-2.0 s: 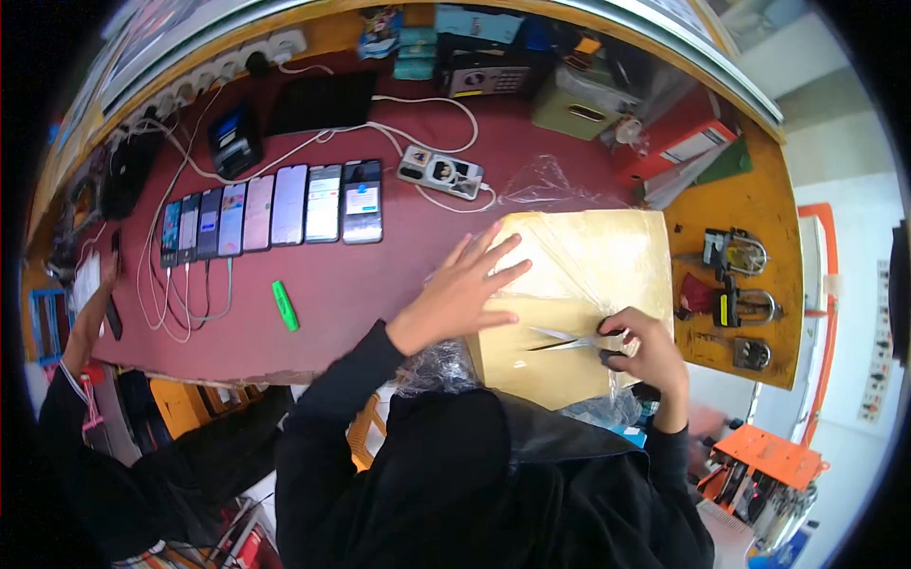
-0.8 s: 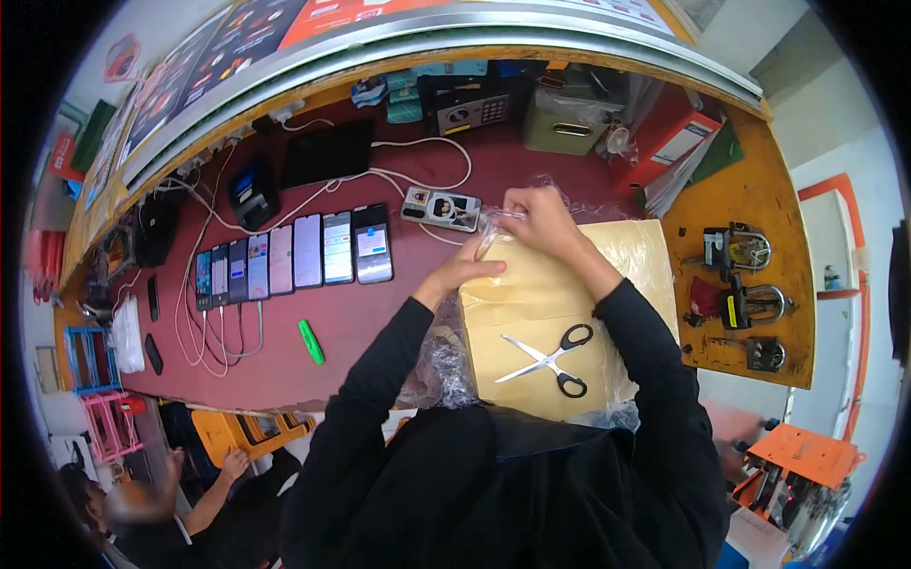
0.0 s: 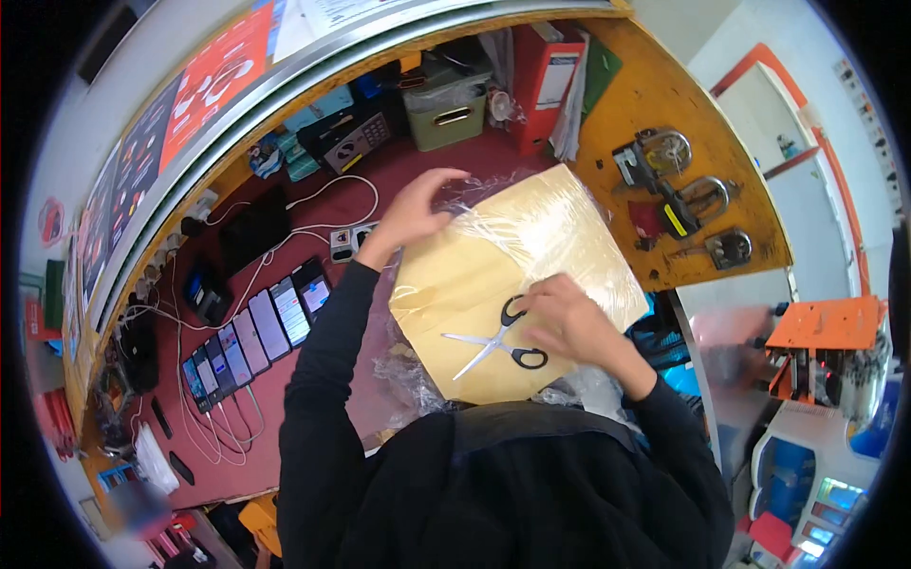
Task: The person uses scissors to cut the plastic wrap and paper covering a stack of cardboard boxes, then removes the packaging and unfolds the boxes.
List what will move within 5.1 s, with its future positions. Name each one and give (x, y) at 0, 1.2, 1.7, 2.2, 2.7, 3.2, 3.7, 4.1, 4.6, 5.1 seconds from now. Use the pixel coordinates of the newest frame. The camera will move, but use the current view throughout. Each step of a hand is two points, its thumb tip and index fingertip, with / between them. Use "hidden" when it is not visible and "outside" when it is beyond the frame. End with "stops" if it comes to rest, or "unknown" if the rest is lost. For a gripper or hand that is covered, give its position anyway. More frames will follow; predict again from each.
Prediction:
black-handled scissors: (498, 341) (526, 316) (537, 264) (553, 205) (566, 202) (576, 221) (634, 261) (679, 356) (626, 369) (587, 344)
clear plastic wrap: (491, 235) (513, 260) (527, 240) (506, 203) (479, 181) (515, 172) (575, 215) (619, 228) (626, 292) (607, 302)
left hand: (452, 206)/(465, 174) (516, 236)/(509, 230) (514, 224)/(497, 221) (485, 190)/(464, 195) (548, 161)/(545, 129) (525, 147)/(517, 147) (521, 166)/(515, 165) (564, 175)/(574, 149) (623, 300)/(629, 291) (608, 283)/(619, 287)
right hand: (532, 330)/(524, 303) (534, 325)/(504, 325) (542, 257)/(521, 267) (570, 188)/(539, 201) (579, 185)/(553, 194) (575, 243)/(592, 220) (642, 274)/(646, 251) (663, 364)/(675, 348) (649, 368)/(609, 383) (588, 339)/(568, 333)

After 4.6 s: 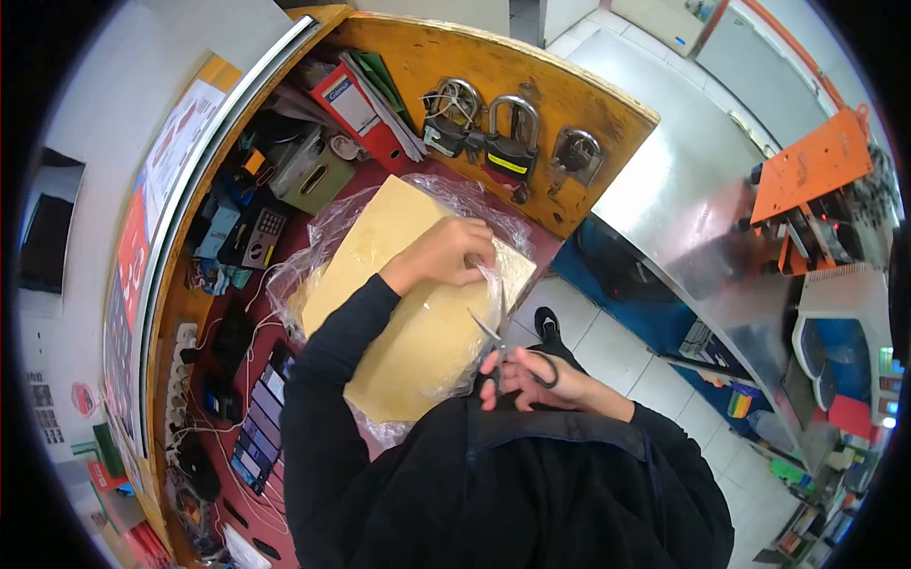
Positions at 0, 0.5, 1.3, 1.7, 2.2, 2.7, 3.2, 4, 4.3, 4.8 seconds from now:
black-handled scissors: (504, 349) (458, 338) (465, 369) (486, 297) (607, 306) (684, 216) stops
clear plastic wrap: (491, 263) (468, 283) (498, 256) (471, 248) (468, 198) (487, 230) (512, 252) (498, 269) (323, 203) (323, 203)
tan wrapping paper: (406, 306) (406, 306) (406, 306) (406, 306) (406, 306) (406, 306) (406, 306) (406, 306) (415, 294) (430, 301)
stack of flat red and green cardboard boxes: (406, 306) (406, 306) (406, 306) (406, 306) (406, 306) (406, 306) (406, 306) (406, 306) (415, 294) (430, 301)
left hand: (483, 275)/(483, 265) (446, 271)/(456, 270) (480, 246)/(499, 241) (441, 248)/(467, 242) (446, 184)/(448, 175) (475, 227)/(482, 204) (495, 217)/(493, 210) (412, 198)/(410, 173) (367, 193)/(384, 193) (398, 213)/(398, 223)
right hand: (514, 343)/(485, 370) (444, 335)/(437, 333) (482, 362)/(446, 367) (496, 292)/(469, 291) (589, 304)/(602, 299) (686, 215)/(686, 212) (541, 324)/(543, 317) (552, 293)/(544, 293) (432, 186)/(417, 176) (412, 195)/(423, 202)

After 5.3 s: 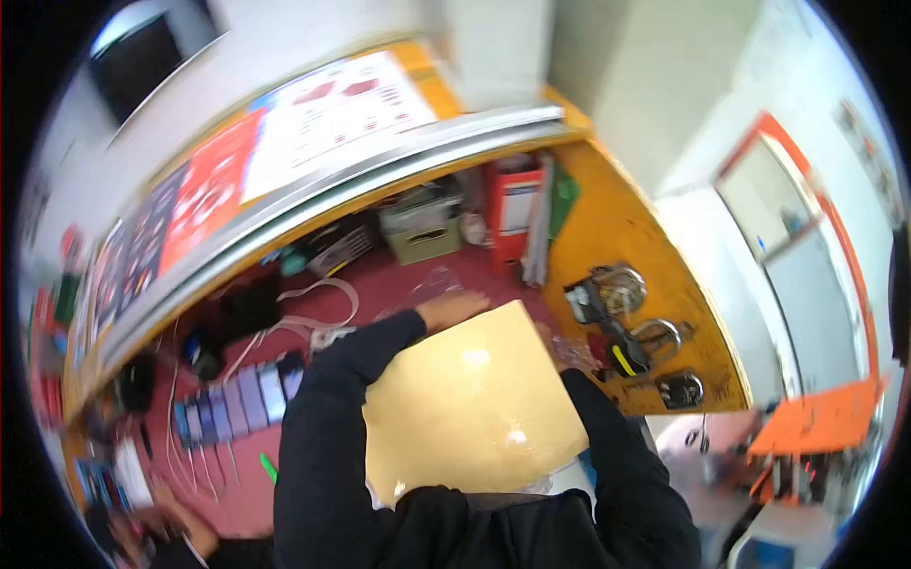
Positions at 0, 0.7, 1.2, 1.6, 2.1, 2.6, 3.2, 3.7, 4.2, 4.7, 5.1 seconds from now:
clear plastic wrap: (441, 282) (367, 473) (516, 500) (526, 490) (471, 506) (367, 470) (366, 456) (371, 479) stops
stack of flat red and green cardboard boxes: (470, 401) (461, 411) (461, 408) (461, 408) (455, 413) stops
left hand: (483, 316)/(489, 304) (372, 480)/(387, 473) (355, 462)/(358, 459) (392, 443)/(372, 446) (367, 449)/(369, 442) (371, 441)/(374, 442) (367, 437)/(367, 432) (361, 440)/(344, 401) (352, 401)/(353, 404) (341, 445)/(336, 426) (358, 455)/(350, 437)
right hand: (512, 350)/(518, 346) (549, 404)/(554, 396) (548, 400)/(553, 390) (546, 400)/(550, 390) (557, 488)/(566, 484) (364, 502)/(372, 496) (377, 498)/(371, 495) (439, 449)/(430, 442) (437, 442)/(431, 439) (392, 441)/(386, 437) (390, 437)/(384, 434)

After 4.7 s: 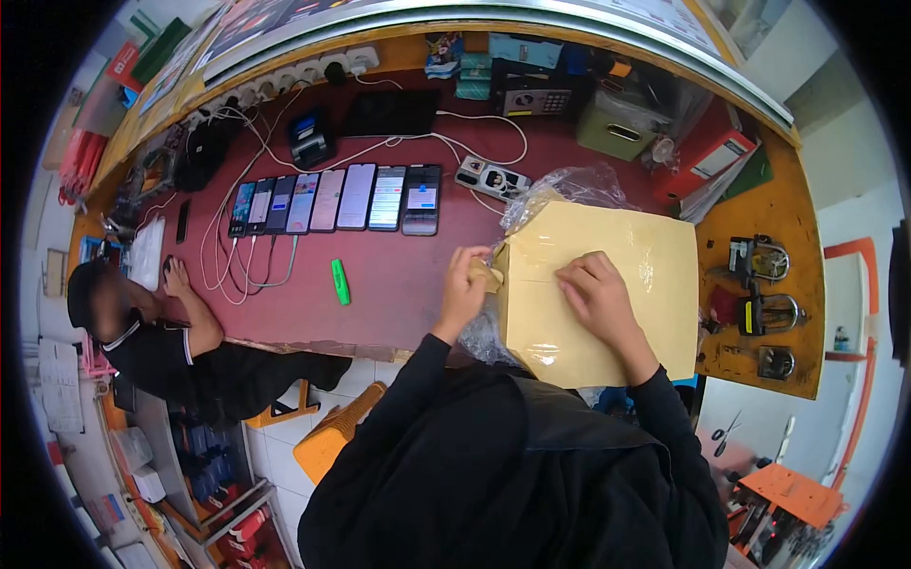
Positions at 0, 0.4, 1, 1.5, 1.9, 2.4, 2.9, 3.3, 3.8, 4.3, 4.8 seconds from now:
tan wrapping paper: (598, 292) (599, 293) (602, 291) (595, 294) (583, 290) (557, 281) (590, 318) (593, 333) (587, 326) (588, 328) (601, 320)
left hand: (477, 271)/(485, 248) (498, 287)/(502, 264) (505, 276)/(505, 293) (478, 291)/(482, 293) (449, 285)/(462, 289) (494, 212)/(485, 202) (534, 217)/(528, 213) (511, 236)/(503, 226) (540, 195)/(539, 204) (525, 206)/(520, 198) (604, 288)/(590, 245)
right hand: (568, 282)/(567, 274) (562, 277)/(560, 271) (556, 281)/(557, 268) (556, 253)/(558, 247) (523, 162)/(522, 152) (409, 196)/(408, 189) (535, 180)/(534, 180) (560, 205)/(545, 207) (627, 221)/(621, 208) (623, 269)/(625, 246) (620, 268)/(625, 258)

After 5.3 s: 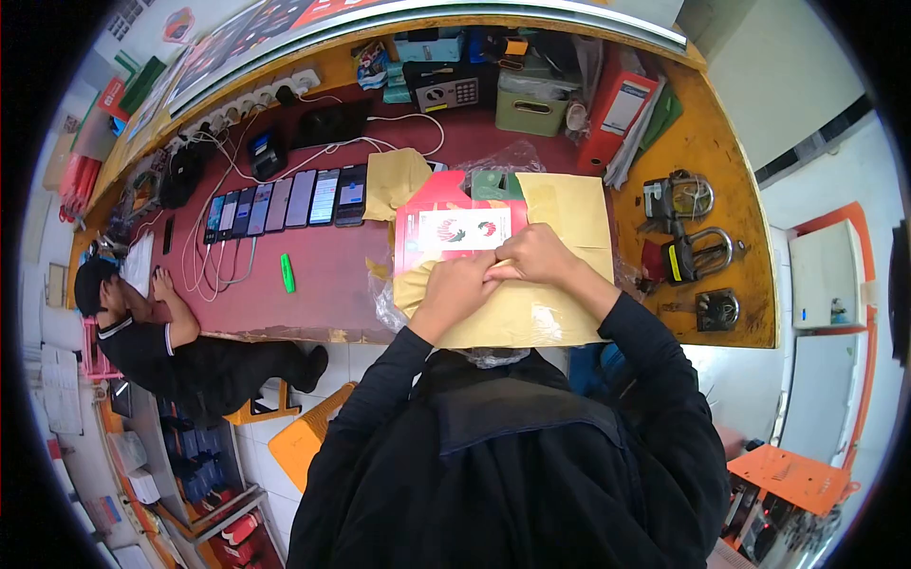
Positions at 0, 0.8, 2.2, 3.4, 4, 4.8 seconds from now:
tan wrapping paper: (520, 292) (521, 300) (534, 424) (535, 366) (461, 364) (444, 363)
stack of flat red and green cardboard boxes: (470, 228) (470, 228) (470, 228) (504, 255) stops
left hand: (500, 278)/(488, 261) (537, 320)/(523, 321) (414, 317)/(391, 318) (394, 283)/(399, 280) (405, 299)/(406, 309) (410, 294)/(409, 303)
right hand: (488, 278)/(502, 259) (517, 214)/(541, 223) (590, 384)/(597, 390) (575, 343)/(578, 330) (579, 347)/(584, 341) (575, 344)/(580, 341)

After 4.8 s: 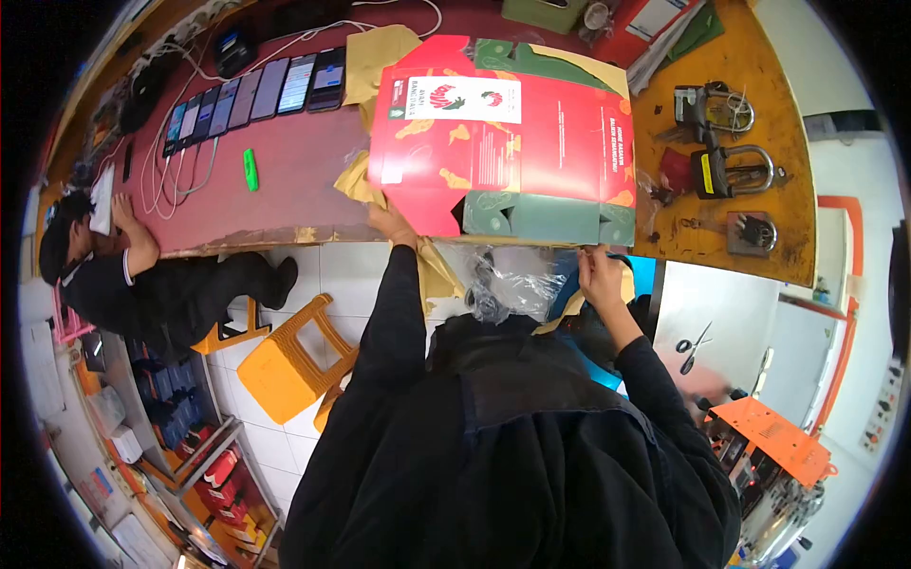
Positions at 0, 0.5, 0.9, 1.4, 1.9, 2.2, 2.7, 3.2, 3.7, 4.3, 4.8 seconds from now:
clear plastic wrap: (510, 284) (497, 293) (495, 291) (503, 276) (496, 259) (508, 258) (445, 270) (502, 268) (519, 267) (561, 286) (561, 286)
tan wrapping paper: (427, 263) (459, 299) (427, 242) (444, 266) (441, 245) (436, 250) (402, 227) (368, 247) (386, 245) (392, 285) (433, 290)
left hand: (389, 184)/(388, 195) (368, 197)/(366, 206) (365, 207)/(382, 209) (455, 313)/(377, 295) (418, 257)/(393, 243) (449, 274)/(421, 256) (400, 255)/(405, 251) (320, 291)/(332, 287) (371, 300)/(365, 292) (402, 325)/(409, 332) (449, 309)/(450, 299)
right hand: (579, 250)/(586, 247) (492, 275)/(524, 247) (433, 249)/(429, 253) (440, 226)/(431, 230) (452, 229)/(435, 234) (448, 231)/(424, 236) (451, 246)/(444, 253) (478, 296)/(478, 287) (513, 301)/(517, 290) (489, 364)/(488, 318) (498, 385)/(486, 325)

